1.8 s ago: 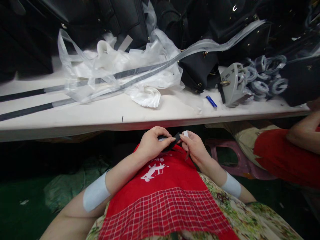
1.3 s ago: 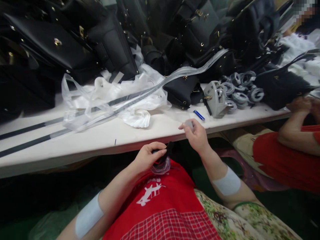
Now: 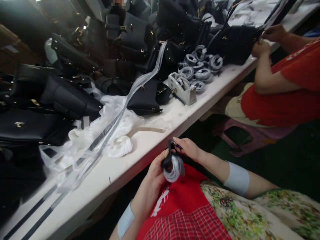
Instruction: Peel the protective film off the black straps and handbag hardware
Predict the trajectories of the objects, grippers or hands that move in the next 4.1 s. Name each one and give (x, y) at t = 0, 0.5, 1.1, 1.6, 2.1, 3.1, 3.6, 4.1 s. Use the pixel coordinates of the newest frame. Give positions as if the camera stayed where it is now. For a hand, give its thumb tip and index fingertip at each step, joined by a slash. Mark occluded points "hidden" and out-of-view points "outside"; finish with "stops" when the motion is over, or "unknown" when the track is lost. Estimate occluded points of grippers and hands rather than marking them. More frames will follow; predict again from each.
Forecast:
coiled black strap in clear film: (161, 170) (178, 166) (208, 158) (230, 165) (237, 171) (244, 158) stops
blue lighter: (178, 146) (182, 145) (221, 141) (252, 154) (264, 162) (271, 163) (273, 164) (280, 164)
right hand: (173, 137)/(178, 152) (178, 137)/(181, 152) (218, 134)/(215, 148) (247, 146)/(240, 157) (255, 154)/(247, 162) (258, 152)/(248, 164) (258, 153)/(248, 164) (266, 153)/(251, 166)

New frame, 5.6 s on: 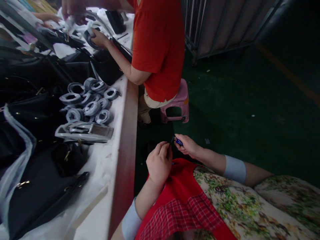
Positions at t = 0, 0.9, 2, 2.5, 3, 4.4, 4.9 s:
coiled black strap in clear film: (170, 151) (138, 189) outside outside outside outside outside
blue lighter: (178, 141) (147, 139) (97, 155) stops
left hand: (169, 149)/(170, 145) (128, 176)/(134, 174) outside outside outside/(126, 234) outside/(126, 239) unknown
right hand: (175, 134)/(177, 147) (141, 148)/(142, 147) outside/(119, 235) outside (137, 234)/(139, 238) (128, 236)/(133, 234) (139, 219)/(142, 206)

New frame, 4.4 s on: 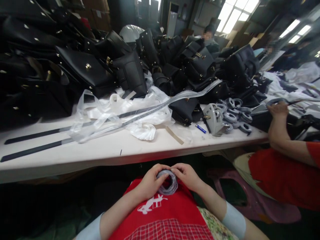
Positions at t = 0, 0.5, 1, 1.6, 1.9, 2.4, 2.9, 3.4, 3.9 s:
short white paper strip: (174, 135) (174, 135) (174, 135) (173, 134) (172, 181) (166, 172) (171, 173) (170, 171) (171, 173)
right hand: (173, 169)/(170, 171) (172, 172)/(176, 172) (180, 165)/(177, 163) (177, 139)/(176, 140) (180, 177)/(181, 180) (169, 177)/(171, 176) (171, 166)/(171, 167) (171, 168)/(170, 175) (170, 173)/(171, 177)

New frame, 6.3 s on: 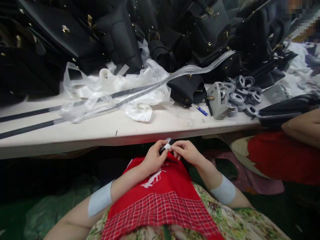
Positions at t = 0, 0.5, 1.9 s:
coiled black strap in clear film: (166, 147) (166, 145) (158, 140)
short white paper strip: (167, 146) (166, 145) (156, 139)
left hand: (169, 149)/(170, 145) (167, 149)/(169, 144) (156, 135)/(157, 135)
right hand: (170, 147)/(169, 152) (167, 148)/(169, 154) (165, 142)/(164, 143)

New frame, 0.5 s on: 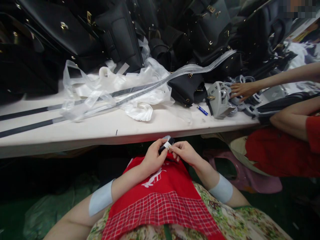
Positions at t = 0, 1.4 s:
coiled black strap in clear film: (166, 145) (159, 140)
short white paper strip: (167, 145) (157, 139)
left hand: (167, 149)/(169, 144) (157, 135)/(158, 135)
right hand: (168, 148)/(169, 154) (166, 142)/(165, 143)

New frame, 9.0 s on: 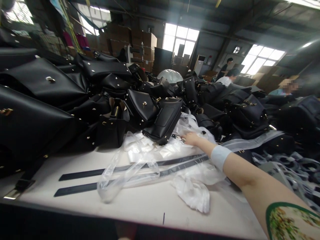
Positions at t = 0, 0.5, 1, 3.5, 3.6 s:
long black strap in clear sleeve: (178, 169) (178, 169) (178, 169) outside outside
right hand: (184, 142)/(182, 138) (187, 187)/(183, 185) outside outside outside

